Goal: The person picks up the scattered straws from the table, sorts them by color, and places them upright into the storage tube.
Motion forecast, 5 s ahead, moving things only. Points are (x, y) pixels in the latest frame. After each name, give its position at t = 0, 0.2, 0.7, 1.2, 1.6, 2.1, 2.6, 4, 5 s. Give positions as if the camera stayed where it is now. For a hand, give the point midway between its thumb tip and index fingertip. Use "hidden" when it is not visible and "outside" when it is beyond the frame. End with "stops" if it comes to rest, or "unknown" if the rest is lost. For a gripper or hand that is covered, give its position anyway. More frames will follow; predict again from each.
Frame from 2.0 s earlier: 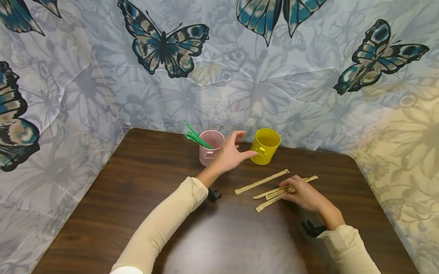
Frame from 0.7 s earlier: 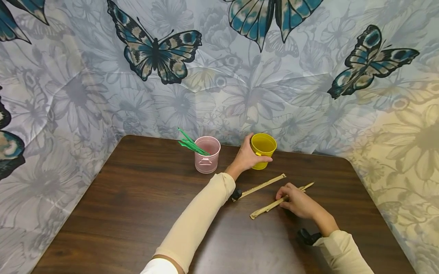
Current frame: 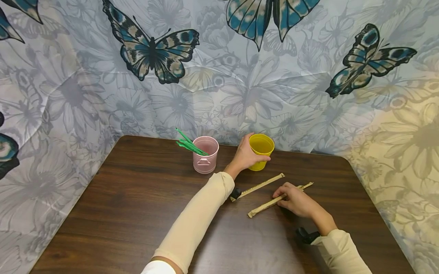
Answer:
brown paper-wrapped straw: (281, 199) (281, 199) (282, 196) (281, 195) (279, 189) (281, 167) (277, 147) (259, 134) (250, 142)
right hand: (282, 202) (282, 203) (282, 200) (282, 199) (285, 192) (289, 174) (282, 152) (264, 136) (269, 151)

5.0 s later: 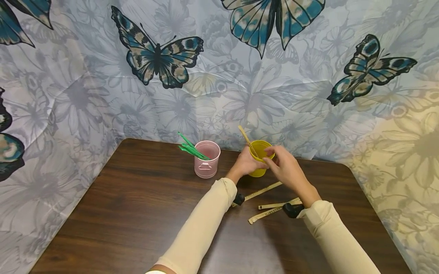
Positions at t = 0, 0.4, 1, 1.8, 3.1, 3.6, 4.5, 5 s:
brown paper-wrapped straw: (287, 204) (287, 204) (287, 204) (289, 204) (276, 158) (270, 138) (257, 146) (251, 147)
right hand: (271, 157) (279, 174) (282, 200) (281, 206) (280, 160) (273, 138) (260, 143) (260, 146)

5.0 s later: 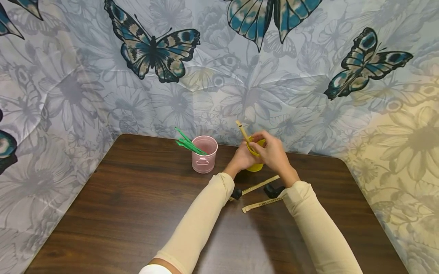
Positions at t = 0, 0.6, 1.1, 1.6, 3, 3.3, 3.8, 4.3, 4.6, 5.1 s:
brown paper-wrapped straw: (272, 201) (272, 201) (272, 201) (272, 200) (272, 193) (273, 180) (271, 156) (267, 135) (260, 132) (252, 143)
right hand: (257, 141) (268, 162) (275, 187) (270, 200) (274, 193) (275, 181) (277, 159) (271, 136) (264, 132) (255, 139)

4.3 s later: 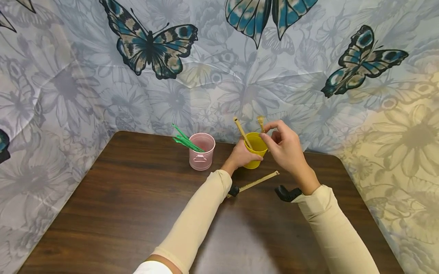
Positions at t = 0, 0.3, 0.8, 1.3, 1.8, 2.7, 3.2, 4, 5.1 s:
brown paper-wrapped straw: (264, 132) (257, 129) (250, 140) (247, 144) stops
brown paper-wrapped straw: (253, 184) (253, 184) (253, 184) (253, 184) (253, 184) (253, 184) (258, 191) (268, 189) (274, 135)
right hand: (268, 133) (262, 129) (253, 136) (253, 139) (263, 158) (256, 186) (257, 192) (272, 189) (279, 135)

